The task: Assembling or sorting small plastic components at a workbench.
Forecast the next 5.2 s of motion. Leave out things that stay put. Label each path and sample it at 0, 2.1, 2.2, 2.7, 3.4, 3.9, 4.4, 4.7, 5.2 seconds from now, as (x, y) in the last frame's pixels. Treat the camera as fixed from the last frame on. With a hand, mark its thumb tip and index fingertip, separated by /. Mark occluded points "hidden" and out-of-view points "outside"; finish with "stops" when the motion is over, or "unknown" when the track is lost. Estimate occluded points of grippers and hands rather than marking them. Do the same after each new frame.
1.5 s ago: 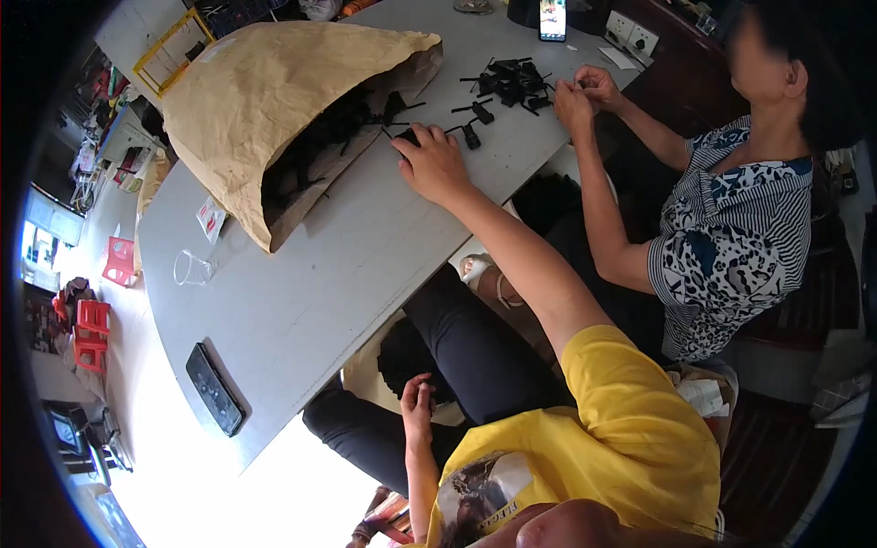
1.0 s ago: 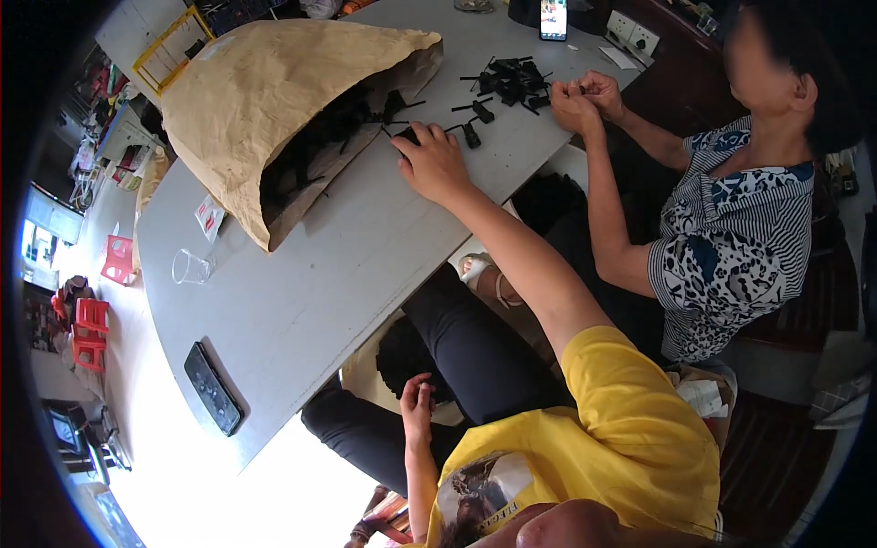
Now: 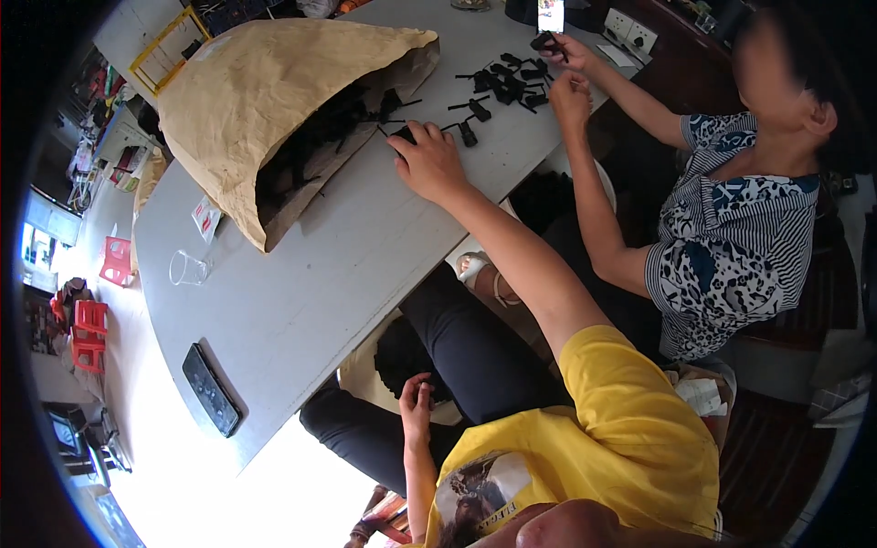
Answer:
black plastic part with stem: (404, 134) (386, 157) stops
right hand: (401, 159)/(393, 139) (389, 167)/(390, 151) stops

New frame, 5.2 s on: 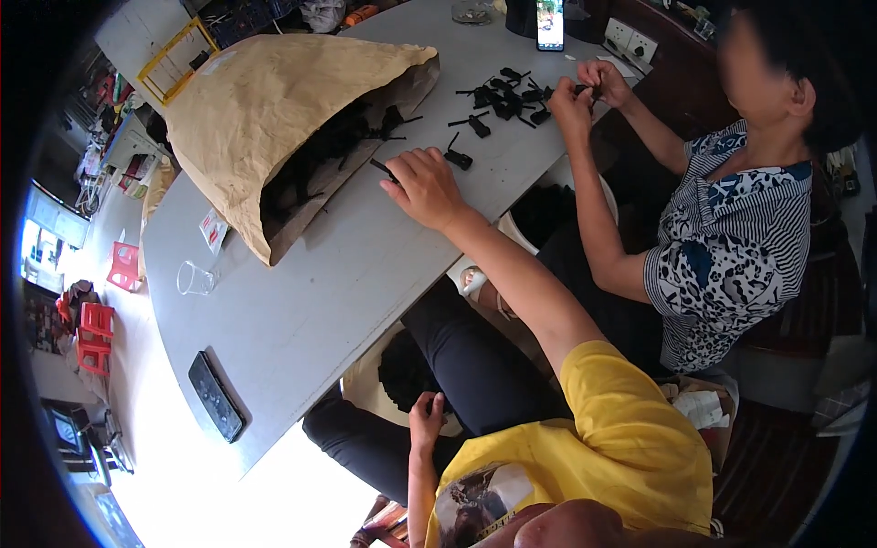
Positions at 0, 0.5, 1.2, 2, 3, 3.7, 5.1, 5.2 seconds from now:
black plastic part with stem: (391, 174) (417, 410) (411, 406) (395, 425) (411, 420) (389, 423) hidden hidden
black plastic part with stem: hidden (421, 176) (421, 176) (421, 176) (421, 176) (421, 176) (381, 321) (387, 394)
left hand: (440, 395)/(441, 400) (397, 403)/(399, 393) (416, 410)/(418, 403) (413, 412)/(394, 406) (415, 415)/(409, 417) (371, 417)/(384, 411) (384, 416)/(390, 404) (379, 416)/(388, 402)
right hand: (385, 182)/(394, 170) (418, 398)/(413, 396) (414, 402)/(406, 394) (418, 390)/(423, 399) (416, 412)/(407, 407) (412, 287)/(400, 269) (412, 311)/(398, 310) (405, 379)/(392, 378)

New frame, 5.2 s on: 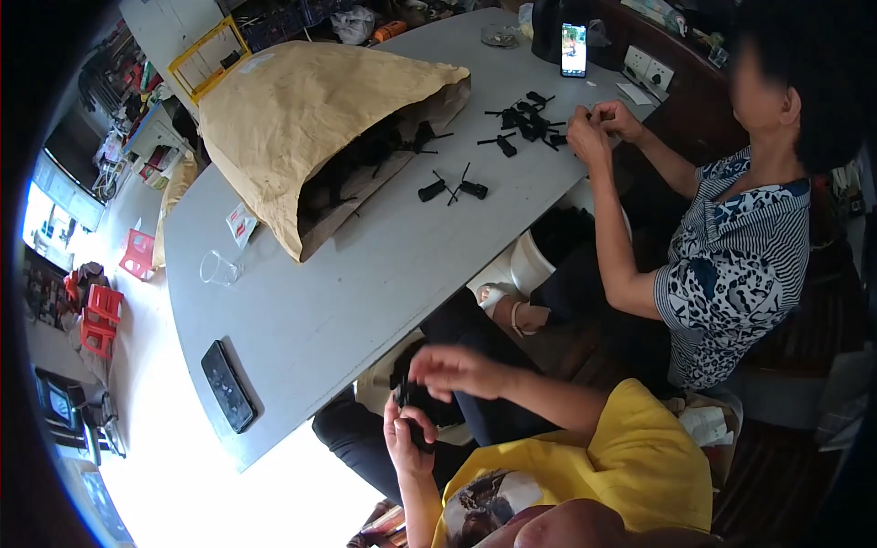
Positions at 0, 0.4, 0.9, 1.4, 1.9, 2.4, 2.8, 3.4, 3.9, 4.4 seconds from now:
black plastic part with stem: (406, 393) (425, 421) (420, 412) (425, 423) (423, 426) (422, 420) (431, 412) (429, 411) (426, 431) hidden
black plastic part with stem: (474, 189) (474, 189) (474, 189) (474, 189) (474, 189) (474, 189) (474, 189) (474, 189) (474, 189) (470, 167)
left hand: (395, 416)/(404, 404) (432, 422)/(428, 412) (412, 414)/(408, 398) (439, 422)/(422, 411) (434, 418)/(431, 415) (434, 417)/(428, 407) (445, 421)/(425, 400) (427, 412)/(427, 403) (410, 416)/(422, 415) (412, 419)/(418, 426)
right hand: (426, 379)/(412, 378) (421, 403)/(405, 408) (431, 407)/(419, 391) (434, 418)/(437, 412) (437, 416)/(440, 412) (434, 403)/(436, 400) (433, 388)/(432, 399) (433, 398)/(434, 394) (440, 331)/(438, 317) (473, 180)/(471, 163)

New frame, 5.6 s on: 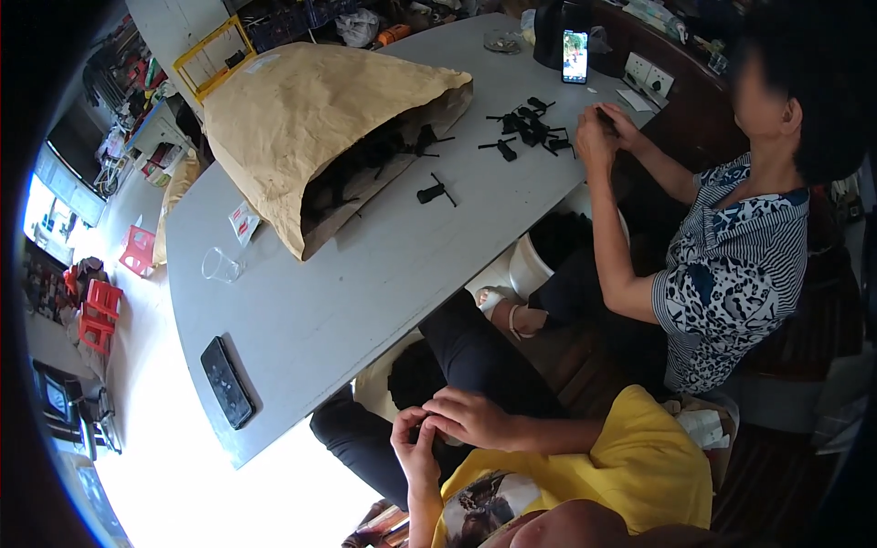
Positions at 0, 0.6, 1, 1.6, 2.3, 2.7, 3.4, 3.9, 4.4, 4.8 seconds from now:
black plastic part with stem: (432, 193) (432, 193) (432, 193) (432, 193) (432, 193) (432, 193) (435, 238) (435, 398) stops
left hand: (432, 419)/(424, 416) (428, 431)/(421, 428) (439, 414)/(429, 407) (445, 413)/(426, 398) (424, 416)/(422, 406) (411, 414)/(415, 408) (431, 399)/(428, 395) (431, 403)/(429, 387) (439, 404)/(437, 389) (436, 403)/(436, 394)
right hand: (432, 421)/(428, 407) (431, 432)/(418, 418) (435, 398)/(430, 393) (438, 399)/(436, 391) (430, 403)/(431, 400) (423, 391)/(422, 377) (454, 243)/(435, 226) (449, 396)/(429, 392) (441, 383)/(428, 381) (439, 396)/(428, 386)

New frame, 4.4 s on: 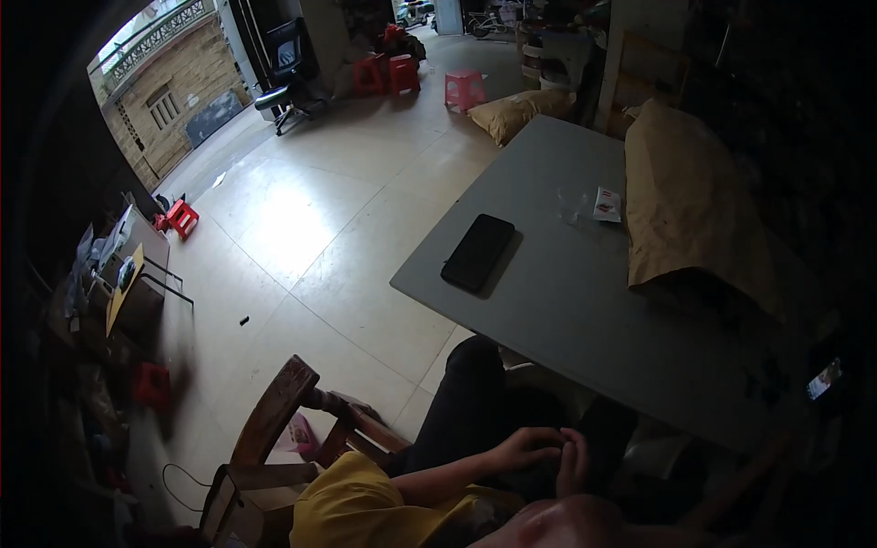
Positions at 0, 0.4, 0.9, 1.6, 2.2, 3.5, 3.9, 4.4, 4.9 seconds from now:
left hand: (559, 451)/(568, 443) (557, 449)/(563, 445) (561, 455)/(566, 422) (559, 455)/(557, 450) (561, 452)/(558, 448) (472, 395)/(476, 383) stops
right hand: (571, 444)/(563, 432) (562, 448)/(562, 434) (565, 443)/(562, 450) (569, 453)/(564, 444) (564, 455)/(562, 443) (630, 235)/(647, 221) (624, 247)/(641, 233) (642, 253)/(660, 238) (653, 259)/(673, 242)

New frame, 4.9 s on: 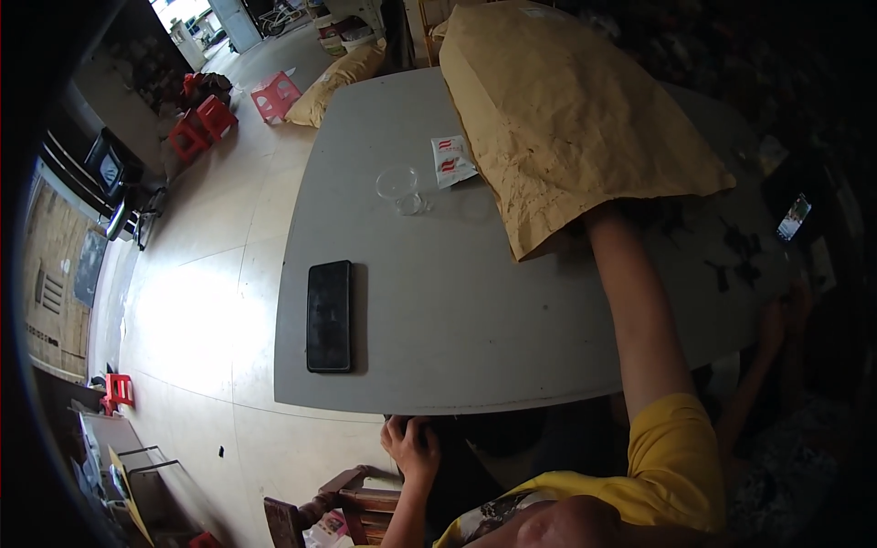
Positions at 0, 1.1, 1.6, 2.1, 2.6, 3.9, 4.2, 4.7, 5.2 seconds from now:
bunch of black plastic parts: hidden (560, 286) (591, 301) (598, 310) stops
black plastic part with stem: hidden hidden hidden (582, 351) (601, 367) (514, 478) (525, 470) (530, 468) (533, 465)
left hand: (426, 431)/(421, 421) (420, 425)/(418, 416) (417, 426)/(415, 418) (411, 426)/(409, 417) (410, 428)/(410, 418) (516, 483)/(517, 473) (521, 474)/(522, 467) (538, 482)/(530, 462) (531, 478)/(524, 473)
right hand: (541, 182)/(556, 149) (562, 296)/(564, 253) (602, 284)/(608, 251) (580, 379)/(589, 365) (595, 374)/(600, 366) (525, 469)/(515, 475) (525, 467)/(520, 470) (525, 465)/(527, 464) (525, 463)/(526, 450)

